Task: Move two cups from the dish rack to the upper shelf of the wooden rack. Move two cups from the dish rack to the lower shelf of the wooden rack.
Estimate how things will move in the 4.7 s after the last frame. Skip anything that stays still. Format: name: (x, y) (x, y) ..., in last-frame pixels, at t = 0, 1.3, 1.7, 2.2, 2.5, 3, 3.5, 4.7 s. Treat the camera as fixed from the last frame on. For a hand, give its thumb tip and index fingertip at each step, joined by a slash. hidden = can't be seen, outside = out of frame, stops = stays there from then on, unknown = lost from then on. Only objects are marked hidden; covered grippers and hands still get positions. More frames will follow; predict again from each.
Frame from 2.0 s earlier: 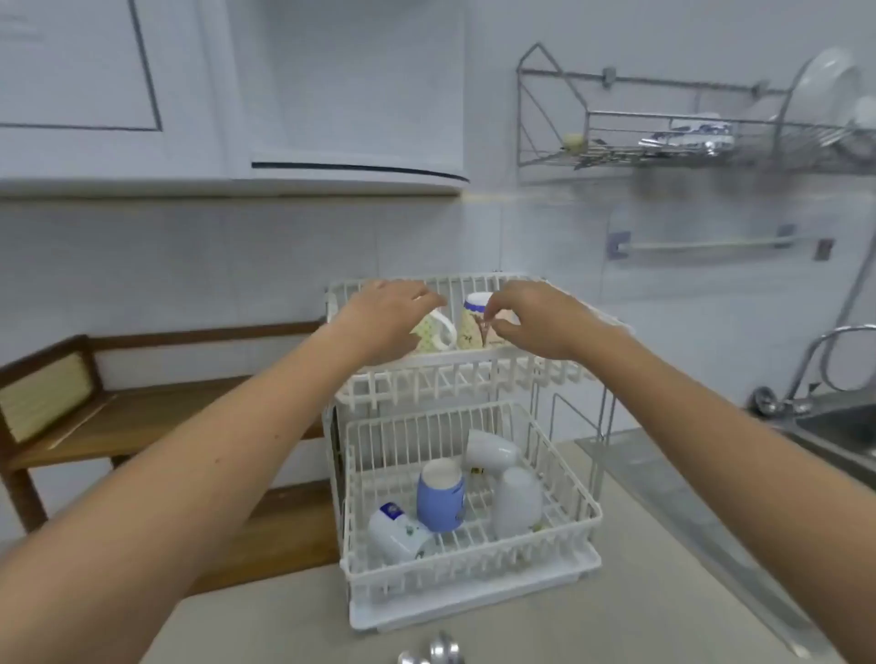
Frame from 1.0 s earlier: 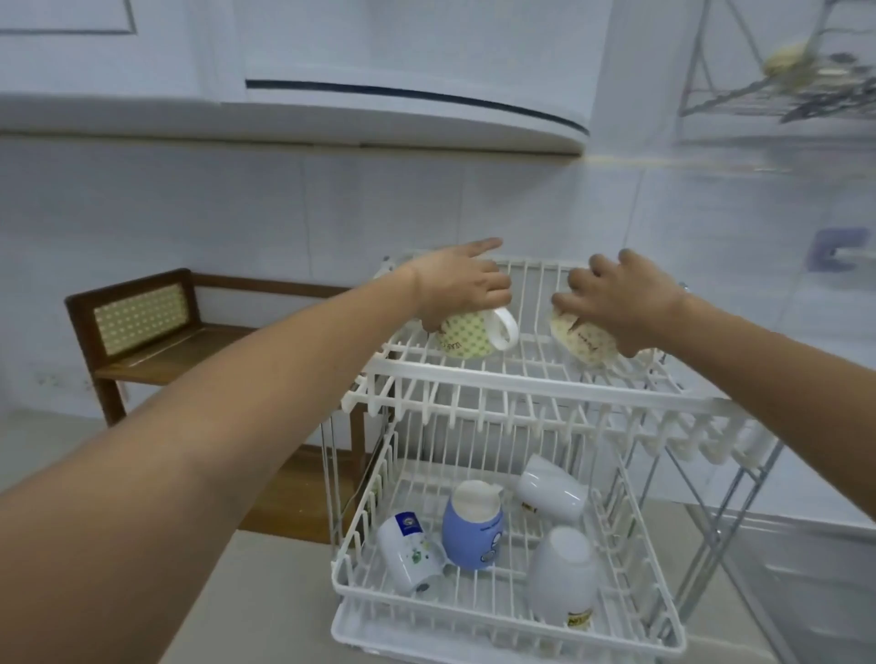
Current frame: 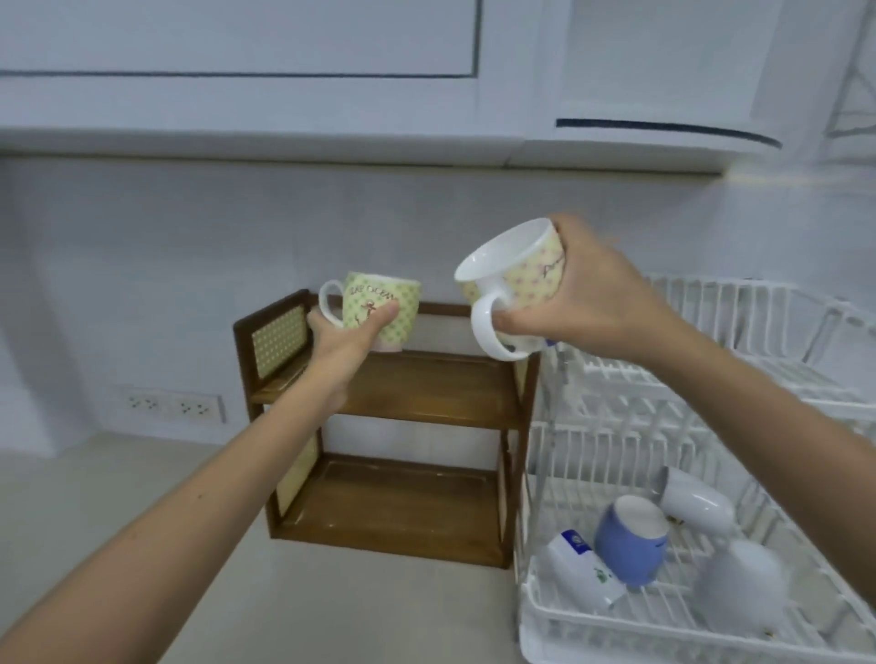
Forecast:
green anchor mug: (379, 309) (334, 342) stops
cream Eiffel Tower mug: (515, 281) (396, 347) stops
small white mug with blue label: (584, 570) (584, 570) (584, 570) (584, 570) (584, 570) (584, 570) (580, 552) (315, 536)
white Jotun mug with handle: (740, 589) (740, 589) (740, 589) (740, 589) (740, 589) (740, 589) (729, 598) (444, 563)
left hand: (397, 305)/(343, 298) (352, 358)/(302, 325) (352, 358)/(309, 326) (356, 414)/(332, 376) (453, 544)/(470, 523) (586, 569)/(591, 520) (617, 566)/(537, 527) (327, 508)/(326, 508)
right hand: (491, 312)/(526, 242) (384, 366)/(416, 327) (386, 370)/(417, 327) (414, 408)/(434, 374) (528, 523)/(517, 504) (740, 596)/(699, 553) (753, 593)/(702, 550) (426, 606)/(441, 511)

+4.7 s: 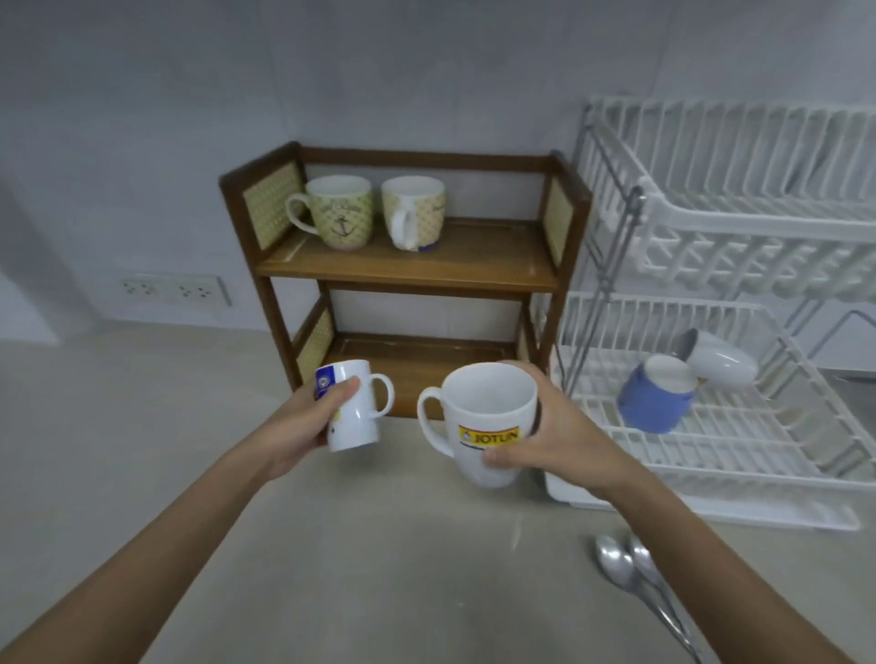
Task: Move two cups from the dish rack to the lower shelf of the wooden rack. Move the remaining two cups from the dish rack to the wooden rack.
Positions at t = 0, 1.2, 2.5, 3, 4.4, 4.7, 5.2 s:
small white mug with blue label: (348, 404) (350, 353) stops
white Jotun mug with handle: (489, 422) (415, 352) stops
blue cartoon mug: (657, 393) (657, 393) (657, 393) (690, 379) (434, 408) (382, 381) (396, 351)
white Jotun mug without handle: (717, 359) (717, 359) (714, 361) (689, 357) (611, 350) (473, 248) (502, 210)
left hand: (357, 378)/(354, 378) (364, 359)/(338, 335) (653, 406)/(702, 391) (622, 389)/(684, 394) (452, 419)/(415, 361) (407, 390)/(368, 348) (425, 363)/(378, 324)
right hand: (475, 459)/(481, 375) (397, 370)/(441, 337) (738, 398)/(748, 363) (705, 384)/(706, 325) (571, 395)/(616, 306) (432, 258)/(504, 219) (468, 214)/(532, 187)

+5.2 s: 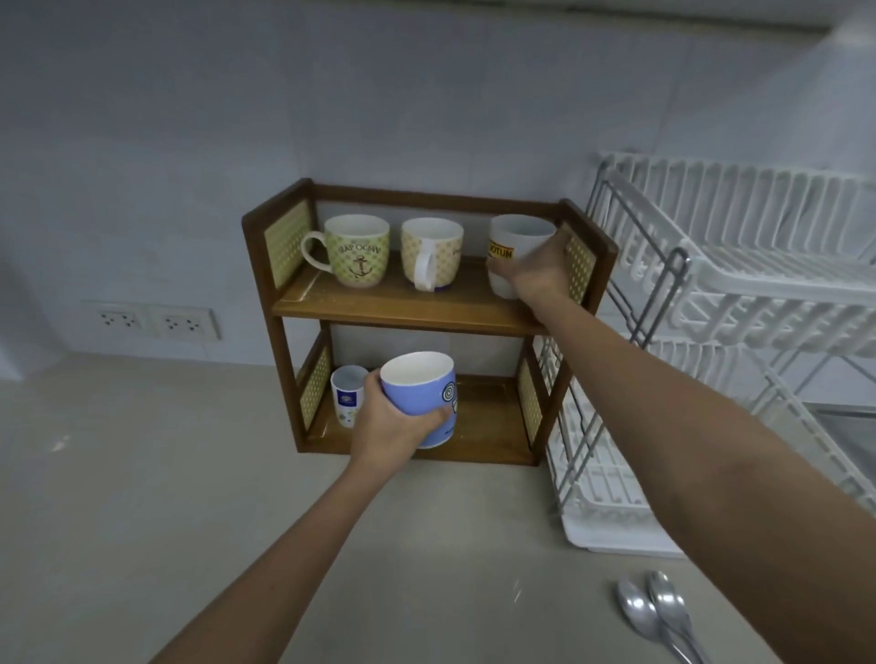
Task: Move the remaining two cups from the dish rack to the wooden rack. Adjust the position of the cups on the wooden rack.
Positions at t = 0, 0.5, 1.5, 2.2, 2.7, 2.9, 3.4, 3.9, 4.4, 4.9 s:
green anchor mug: (357, 251) (357, 251) (357, 251) (357, 251) (357, 251) (357, 251) (356, 249) (352, 250) (342, 227) (342, 227)
blue cartoon mug: (422, 397) (473, 399) (494, 395) stops
left hand: (449, 408)/(397, 367) (499, 413)/(450, 367) (517, 418)/(472, 384) (458, 467)/(457, 444) (347, 247)/(358, 231) (368, 224)/(359, 184) (376, 247)/(373, 204) (369, 247)/(371, 204) (465, 260)/(455, 214) (457, 262)/(455, 209)
right hand: (486, 258)/(547, 232) (497, 524)/(509, 485) (486, 580)/(511, 525) (485, 578)/(508, 524) (446, 309)/(441, 287) (446, 219)/(426, 189) (448, 264)/(415, 228) (419, 248)/(443, 224) (510, 251)/(498, 216) (534, 260)/(503, 219)

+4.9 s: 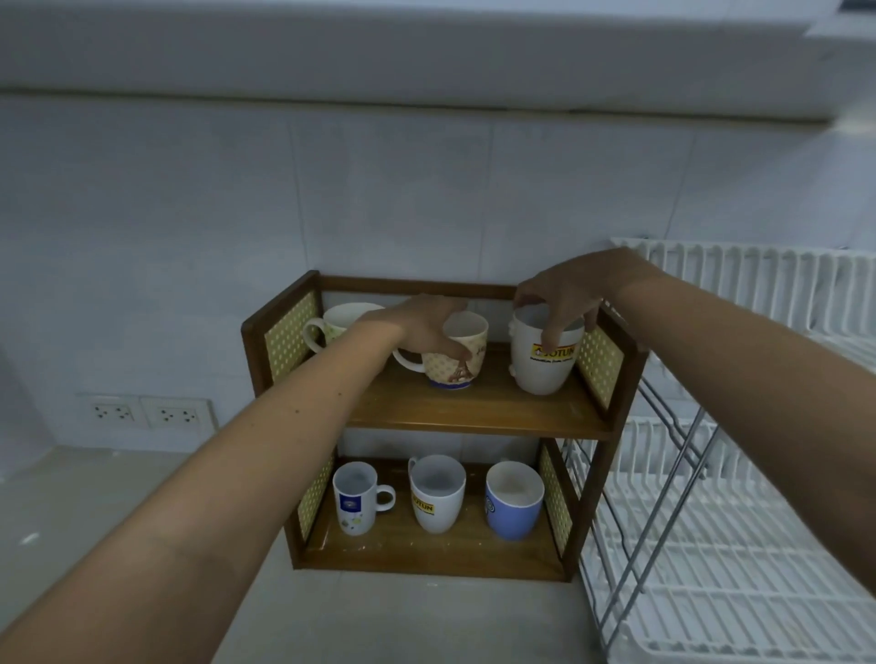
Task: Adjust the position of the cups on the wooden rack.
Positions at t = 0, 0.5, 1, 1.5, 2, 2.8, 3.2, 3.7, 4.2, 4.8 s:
green anchor mug: (349, 322) (349, 322) (360, 344) stops
small white mug with blue label: (356, 497) (356, 497) (356, 497) (356, 497) (354, 507) (368, 496) (363, 494) (358, 475) stops
left hand: (471, 355)/(465, 297) (472, 346)/(469, 287) (376, 336)/(371, 286) (370, 496)/(394, 476) (352, 502)/(381, 478) (392, 491)/(367, 468) (365, 495)/(383, 454) (459, 512)/(451, 447) (438, 504)/(435, 443) (430, 508)/(446, 448)
right hand: (554, 354)/(517, 308) (542, 354)/(519, 300) (443, 343)/(456, 303) (438, 495)/(438, 493) (425, 509)/(426, 457) (435, 506)/(423, 454) (441, 505)/(423, 453) (485, 501)/(507, 457) (520, 515)/(479, 472) (522, 519)/(487, 479)

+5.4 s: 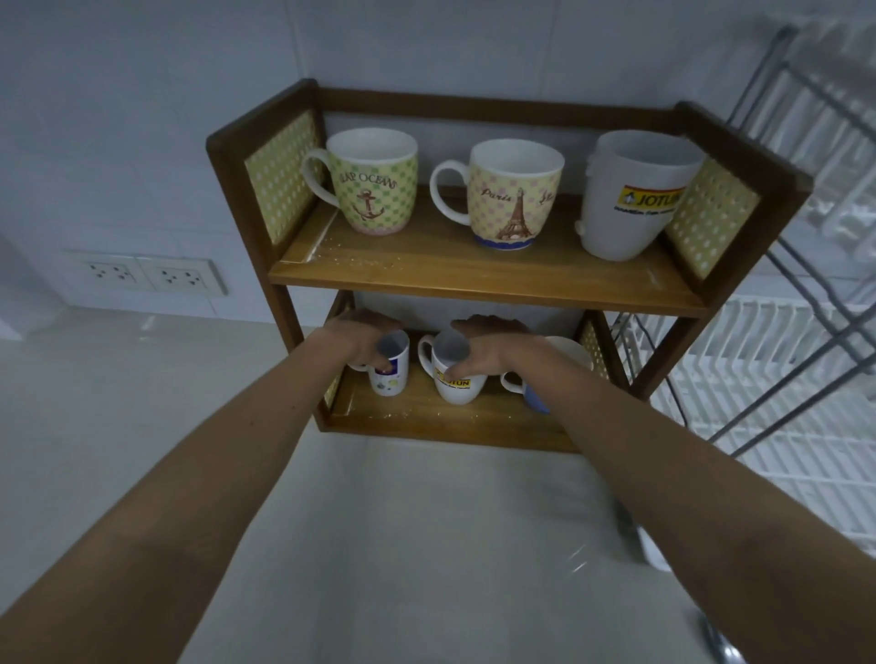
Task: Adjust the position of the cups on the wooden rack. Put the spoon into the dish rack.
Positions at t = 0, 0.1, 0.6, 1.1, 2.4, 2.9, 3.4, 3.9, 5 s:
metal spoon: hidden hidden hidden hidden outside outside (806, 495) (725, 438) (671, 448)
metal spoon: (770, 636) (770, 636) (770, 636) (770, 636) outside outside outside (761, 422) (705, 443)
left hand: (388, 365)/(400, 326) (386, 365)/(397, 326) (388, 368)/(402, 320) (502, 474)/(508, 426) outside outside (855, 508)/(859, 515) (752, 446)/(767, 448) (697, 458)/(656, 432)
right hand: (445, 377)/(452, 323) (448, 377)/(449, 323) (457, 378)/(452, 316) (580, 518)/(576, 460) outside outside outside (785, 431)/(802, 424) (733, 449)/(732, 453)

